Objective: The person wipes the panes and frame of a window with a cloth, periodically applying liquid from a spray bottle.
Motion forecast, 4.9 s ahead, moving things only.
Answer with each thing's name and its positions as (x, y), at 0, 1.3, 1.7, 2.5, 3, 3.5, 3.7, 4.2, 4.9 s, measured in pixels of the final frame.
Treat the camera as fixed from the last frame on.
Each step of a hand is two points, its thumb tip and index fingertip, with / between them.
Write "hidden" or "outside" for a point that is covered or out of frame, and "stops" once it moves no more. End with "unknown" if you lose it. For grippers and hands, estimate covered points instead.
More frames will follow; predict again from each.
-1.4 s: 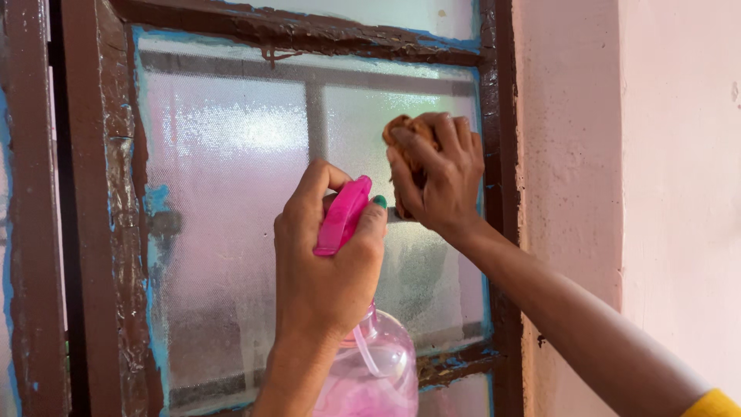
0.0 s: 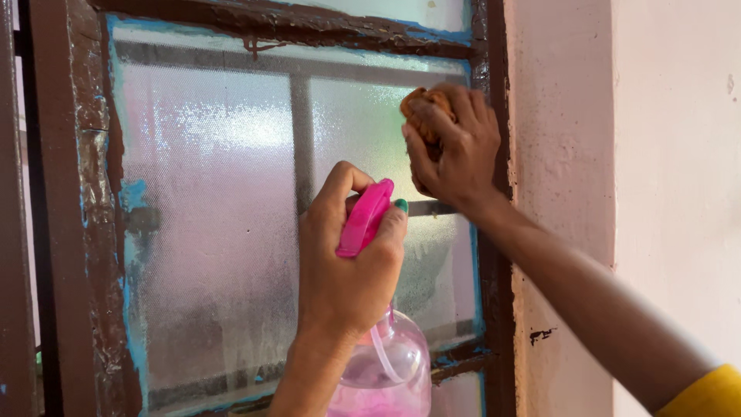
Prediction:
pink spray bottle: (382, 324) (346, 341) (353, 338) (294, 345) (222, 354) (155, 361) (132, 365) (98, 372) (67, 411)
orange-brown cloth: (428, 118) (429, 87) (374, 165) (335, 139) (270, 118) (206, 117) (182, 139) (117, 144) (146, 139)
left hand: (399, 204)/(380, 208) (374, 224)/(359, 237) (375, 213)/(357, 224) (301, 226)/(290, 229) (227, 229)/(214, 227) (163, 228)/(135, 233) (133, 230)/(107, 235) (101, 240)/(79, 239) (98, 255)/(76, 262)
right hand: (407, 128)/(415, 107) (420, 76)/(424, 56) (370, 195)/(357, 173) (332, 138)/(323, 118) (258, 137)/(253, 113) (185, 154)/(172, 130) (174, 144)/(170, 120) (111, 158)/(103, 130) (127, 192)/(115, 168)

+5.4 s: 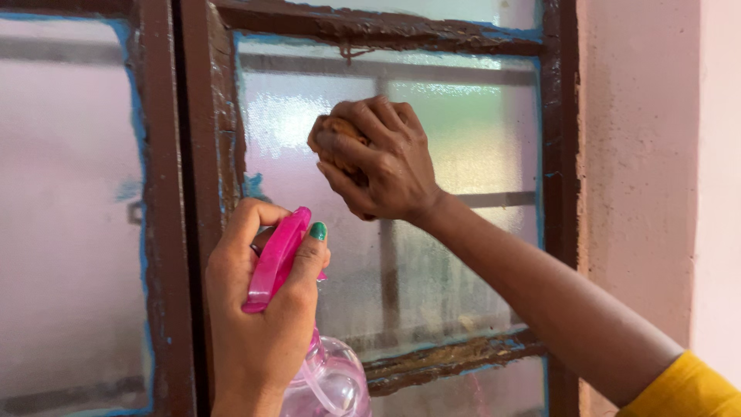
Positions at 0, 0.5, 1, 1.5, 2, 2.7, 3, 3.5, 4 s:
pink spray bottle: (315, 345) (358, 342) (401, 340) (437, 339) (469, 351) (499, 369) (510, 385) (513, 394) (480, 404)
orange-brown cloth: (340, 141) (376, 159) (403, 188) (436, 202) (467, 202) (499, 204) (517, 205) (506, 220) (446, 237)
left hand: (319, 240)/(304, 244) (360, 239)/(346, 240) (404, 243)/(394, 241) (440, 243)/(430, 239) (474, 253)/(463, 254) (508, 265)/(494, 269) (519, 278)/(503, 280) (511, 283)/(495, 289) (481, 289)/(467, 298)
right hand: (320, 175)/(316, 158) (361, 179)/(357, 161) (395, 200)/(390, 183) (429, 212)/(421, 201) (457, 229)/(452, 208) (492, 210)/(498, 188) (497, 213)/(509, 191) (495, 225)/(493, 212) (437, 239)/(442, 230)

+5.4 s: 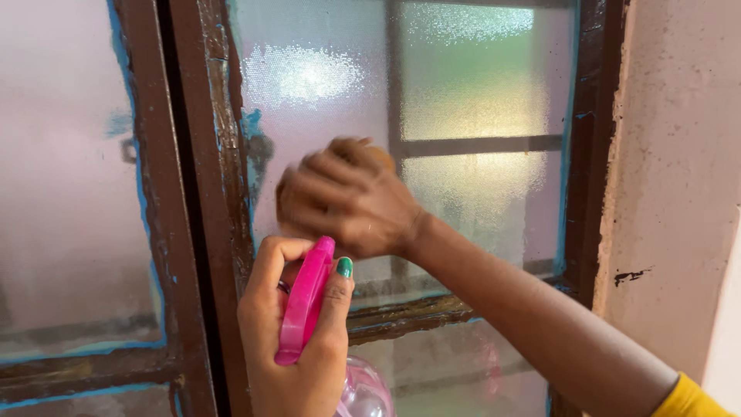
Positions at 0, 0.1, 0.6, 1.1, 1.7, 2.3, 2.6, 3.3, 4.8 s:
pink spray bottle: (350, 374) (342, 379) (290, 390) (283, 401) (337, 411) (405, 414) (430, 410) (478, 407) (538, 398)
orange-brown cloth: (324, 185) (322, 183) (274, 184) (304, 223) (344, 221) (403, 215) (416, 236) (464, 253) (514, 199)
left hand: (345, 267)/(327, 262) (333, 276)/(317, 265) (277, 274)/(255, 274) (275, 285)/(252, 280) (336, 303)/(317, 296) (400, 304)/(384, 302) (422, 303)/(406, 298) (469, 301)/(455, 296) (529, 292)/(516, 289)
right hand: (289, 206)/(294, 186) (300, 245)/(287, 217) (256, 251)/(250, 226) (285, 284)/(286, 268) (328, 277)/(323, 257) (381, 235)/(390, 215) (406, 286)/(402, 263) (449, 272)/(459, 252) (486, 229)/(498, 215)

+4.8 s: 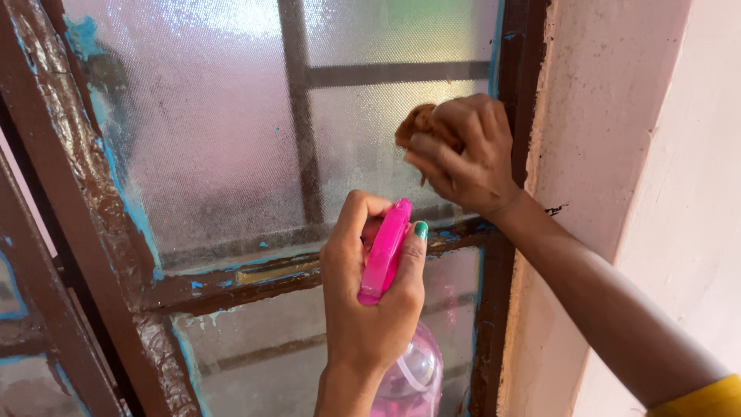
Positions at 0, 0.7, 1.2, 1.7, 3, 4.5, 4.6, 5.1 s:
pink spray bottle: (416, 339) (398, 296) (373, 287) (351, 263) (363, 187) (350, 137) (351, 128) (348, 125)
orange-brown cloth: (426, 131) (390, 113) (370, 109) (366, 69) outside outside outside outside
left hand: (417, 231)/(403, 228) (405, 168)/(386, 165) (377, 159)/(358, 162) (360, 130)/(342, 128) (374, 12)/(343, 41) outside outside outside
right hand: (398, 167)/(408, 149) (376, 134)/(384, 107) (385, 125)/(359, 106) (355, 88)/(353, 64) (391, 10)/outside outside (373, 5)/outside (377, 25)/outside

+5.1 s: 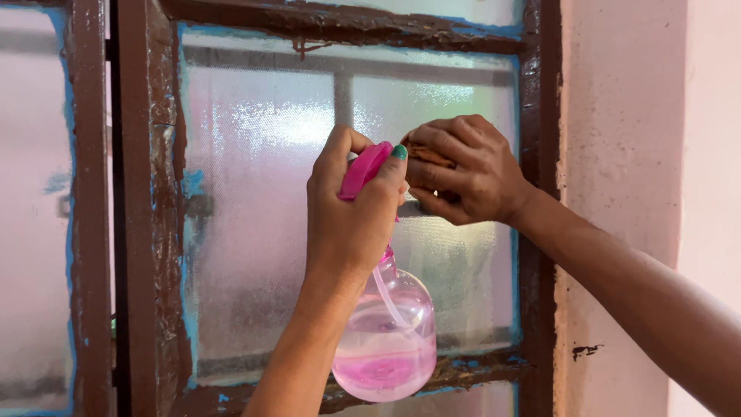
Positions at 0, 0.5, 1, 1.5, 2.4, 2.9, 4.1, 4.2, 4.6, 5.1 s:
pink spray bottle: (386, 272) (411, 250) (405, 255) (377, 256) (274, 276) (221, 285) (118, 308) (113, 309) (90, 316) (87, 326)
orange-brown cloth: (426, 153) (459, 129) (477, 73) (470, 70) (353, 70) (285, 80) (163, 51) (154, 63) (157, 51) (166, 84)
left hand: (398, 152)/(381, 171) (428, 122)/(402, 144) (418, 140)/(397, 156) (391, 138)/(369, 155) (279, 154)/(260, 169) (230, 156)/(207, 171) (129, 164)/(94, 176) (123, 168)/(92, 179) (107, 169)/(75, 183) (102, 183)/(70, 194)
right hand: (414, 186)/(407, 166) (435, 158)/(439, 141) (447, 86)/(458, 85) (447, 77)/(453, 62) (332, 79)/(341, 53) (283, 96)/(287, 78) (153, 83)/(154, 61) (155, 90)/(146, 61) (151, 80)/(141, 44) (164, 105)/(169, 80)

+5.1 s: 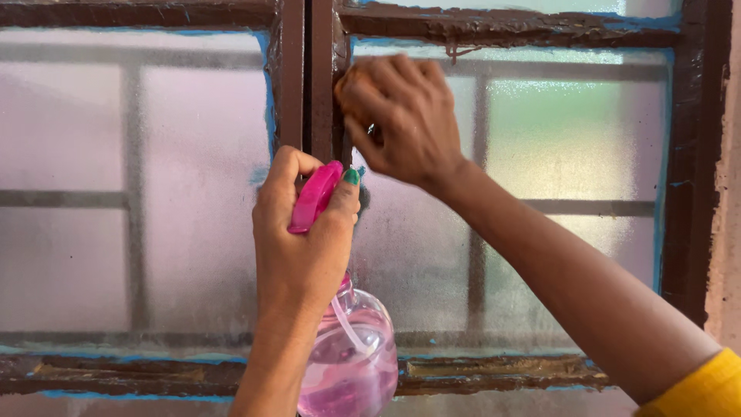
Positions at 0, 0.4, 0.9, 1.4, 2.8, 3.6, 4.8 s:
pink spray bottle: (344, 294) (365, 301) (407, 316) (441, 320) (556, 328) (620, 354) outside
orange-brown cloth: (358, 95) (385, 125) (399, 163) (436, 172) (544, 164) (616, 171) (635, 208)
left hand: (350, 180)/(330, 190) (372, 193)/(352, 200) (418, 198)/(400, 205) (451, 202)/(431, 211) (562, 215)/(542, 224) (621, 238)/(601, 242) (658, 296)/(636, 300)
right hand: (354, 113)/(360, 91) (369, 159)/(368, 138) (397, 199)/(392, 168) (434, 189)/(431, 168) (533, 176)/(541, 155) (576, 196)/(586, 180) (625, 222)/(623, 200)

